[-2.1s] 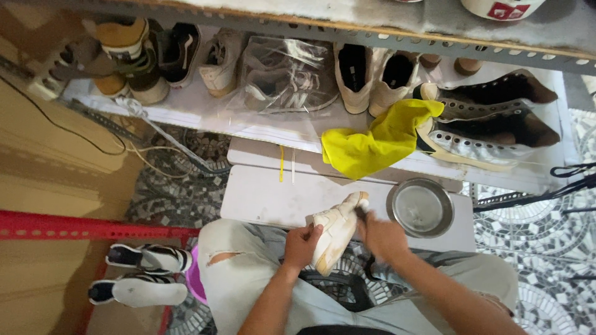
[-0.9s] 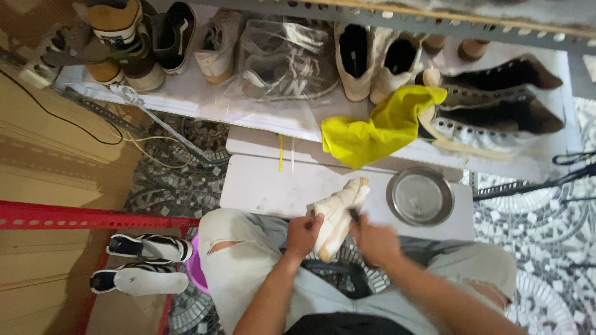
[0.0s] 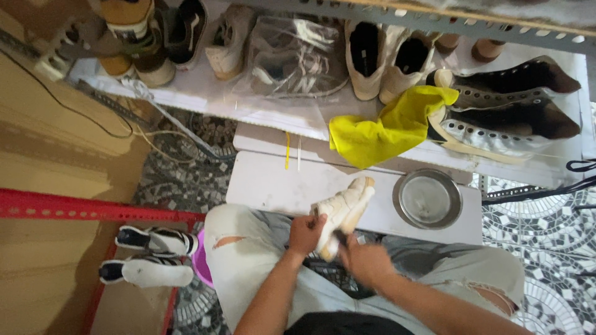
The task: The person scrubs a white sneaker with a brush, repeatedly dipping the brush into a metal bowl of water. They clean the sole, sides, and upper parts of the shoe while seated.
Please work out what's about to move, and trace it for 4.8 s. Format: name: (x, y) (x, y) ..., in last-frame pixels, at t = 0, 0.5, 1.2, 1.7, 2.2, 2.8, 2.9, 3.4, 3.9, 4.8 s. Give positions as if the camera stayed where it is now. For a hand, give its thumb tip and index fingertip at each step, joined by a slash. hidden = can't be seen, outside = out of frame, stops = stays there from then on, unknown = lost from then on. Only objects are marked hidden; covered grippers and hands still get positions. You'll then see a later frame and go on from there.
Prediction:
white sneaker with tan sole: (342, 214) (339, 214) (340, 218) (335, 205) (334, 205) (333, 206) (334, 206) (336, 201) (332, 206) (321, 220)
dark scrubbing brush: (340, 238) (353, 215) (344, 231) (388, 219) (372, 196) (359, 202) (357, 204) (327, 226) (357, 200) (434, 198)
left hand: (323, 215)/(317, 231) (319, 213)/(318, 228) (324, 220)/(308, 229) (321, 205)/(307, 204) (326, 202)/(307, 208) (327, 201)/(309, 204) (327, 200)/(309, 206) (324, 197)/(307, 212) (320, 192)/(312, 207) (308, 219)/(320, 221)
right hand: (341, 248)/(352, 246) (352, 226)/(362, 220) (340, 244)/(352, 236) (388, 222)/(387, 231) (366, 204)/(379, 203) (355, 212)/(368, 210) (356, 215)/(368, 210) (326, 236)/(337, 236) (354, 207)/(365, 207) (430, 203)/(445, 204)

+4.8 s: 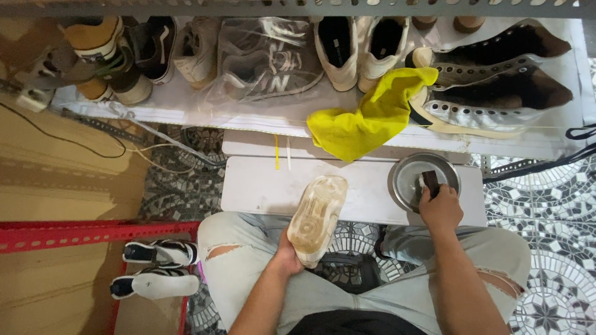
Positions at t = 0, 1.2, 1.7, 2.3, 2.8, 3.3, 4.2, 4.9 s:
dark scrubbing brush: (430, 182) (436, 180) (434, 185) (334, 213) (330, 215) (335, 209) (338, 217) (350, 205)
left hand: (302, 219)/(316, 219) (323, 233)/(319, 218) (303, 224)/(307, 209) (298, 218)/(302, 211) (298, 221)/(305, 215) (303, 223)/(306, 215) (294, 224)/(306, 213) (295, 228)/(300, 221)
right hand: (426, 189)/(443, 188) (431, 184)/(441, 190) (430, 187)/(436, 196) (327, 223)/(343, 217) (326, 230)/(339, 218) (330, 221)/(343, 218) (335, 230)/(347, 223) (346, 213)/(357, 213)

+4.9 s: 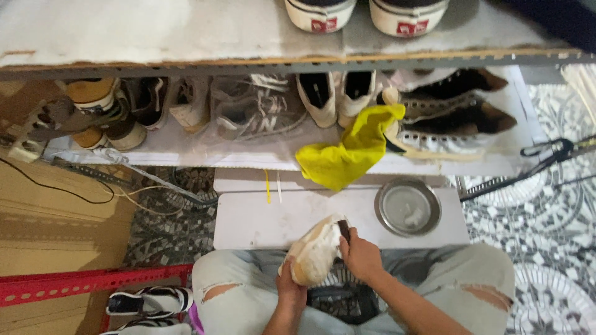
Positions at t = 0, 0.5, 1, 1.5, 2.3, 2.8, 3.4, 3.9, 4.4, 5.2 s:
dark scrubbing brush: (343, 231) (321, 243) (308, 260) (335, 231) (325, 239) (320, 243) (344, 235) (330, 236) (324, 250) (327, 237)
right hand: (339, 239)/(350, 238) (320, 255)/(328, 249) (307, 278)/(317, 258) (333, 241)/(345, 235) (322, 249)/(333, 240) (323, 257)/(330, 242) (339, 244)/(350, 243) (327, 245)/(336, 239) (321, 263)/(331, 254) (324, 249)/(334, 235)

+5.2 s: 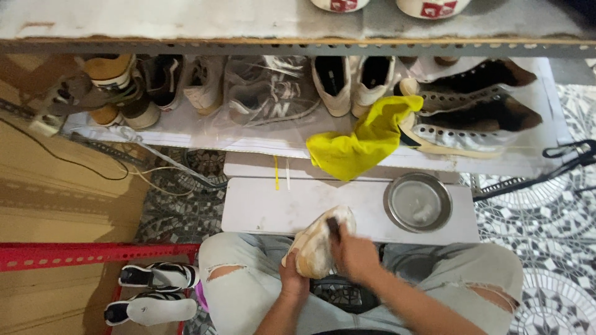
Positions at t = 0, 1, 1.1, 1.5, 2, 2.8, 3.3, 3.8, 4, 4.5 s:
white sneaker with tan sole: (319, 242) (323, 242) (323, 243) (325, 241) (325, 247) (330, 247) (333, 249) (334, 249) (326, 244) (324, 246)
dark scrubbing brush: (333, 228) (341, 232) (342, 228) (344, 232) (343, 242) (364, 219) (394, 223) (370, 210) (355, 213) (345, 225)
left hand: (295, 250)/(300, 243) (307, 246)/(310, 245) (306, 246)/(307, 243) (307, 246)/(298, 241) (311, 252)/(308, 251) (317, 252)/(312, 251) (332, 250)/(331, 252) (320, 243)/(328, 247) (311, 238)/(319, 237) (310, 241)/(319, 241)
right hand: (330, 239)/(341, 226) (341, 246)/(349, 230) (341, 241)/(352, 224) (345, 245)/(352, 228) (342, 256)/(354, 246) (362, 226)/(373, 226) (399, 227)/(394, 228) (365, 215)/(371, 215) (352, 220)/(358, 208) (343, 234)/(349, 235)

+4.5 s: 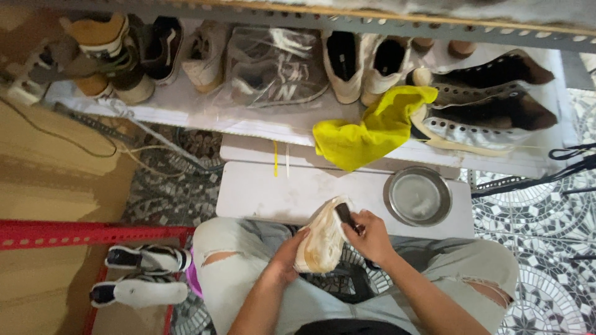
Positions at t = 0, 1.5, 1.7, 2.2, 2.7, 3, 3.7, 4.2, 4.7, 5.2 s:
white sneaker with tan sole: (322, 236) (328, 236) (327, 234) (329, 234) (328, 234) (325, 236) (326, 234) (323, 236) (321, 229) (312, 225)
dark scrubbing brush: (346, 217) (347, 222) (338, 235) (335, 233) (338, 221) (344, 209) (338, 222) (342, 218) (349, 196) (357, 203)
right hand: (344, 225)/(350, 227) (345, 231)/(351, 236) (335, 245)/(340, 239) (330, 243)/(334, 237) (335, 227)/(342, 224) (342, 213)/(345, 213) (335, 227)/(341, 226) (341, 225)/(346, 226) (346, 199)/(355, 208) (355, 204)/(361, 203)

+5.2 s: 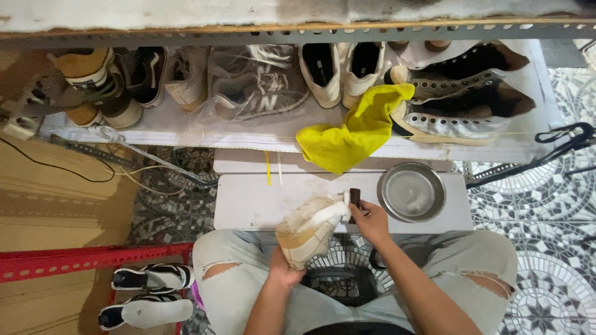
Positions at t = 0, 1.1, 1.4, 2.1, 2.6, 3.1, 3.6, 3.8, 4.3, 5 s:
white sneaker with tan sole: (310, 230) (316, 239) (322, 240) (320, 241) (324, 240) (324, 240) (322, 237) (324, 236) stops
dark scrubbing brush: (353, 204) (328, 222) (339, 221) (331, 214) (352, 208) (348, 207) (343, 216) (356, 203) (360, 203) (365, 198)
left hand: (296, 235)/(307, 229) (303, 239)/(317, 234) (301, 238)/(315, 233) (301, 236)/(316, 235) (302, 236)/(317, 237) (302, 235)/(317, 237) (305, 230)/(315, 233) (304, 230)/(316, 235) (303, 229)/(314, 241) (304, 228)/(314, 235)
right hand: (351, 205)/(357, 203) (327, 230)/(330, 227) (338, 226)/(345, 229) (329, 221)/(335, 223) (348, 214)/(356, 219) (345, 213)/(356, 218) (341, 223)/(343, 221) (352, 207)/(357, 205) (356, 207)/(368, 219) (362, 203)/(367, 198)

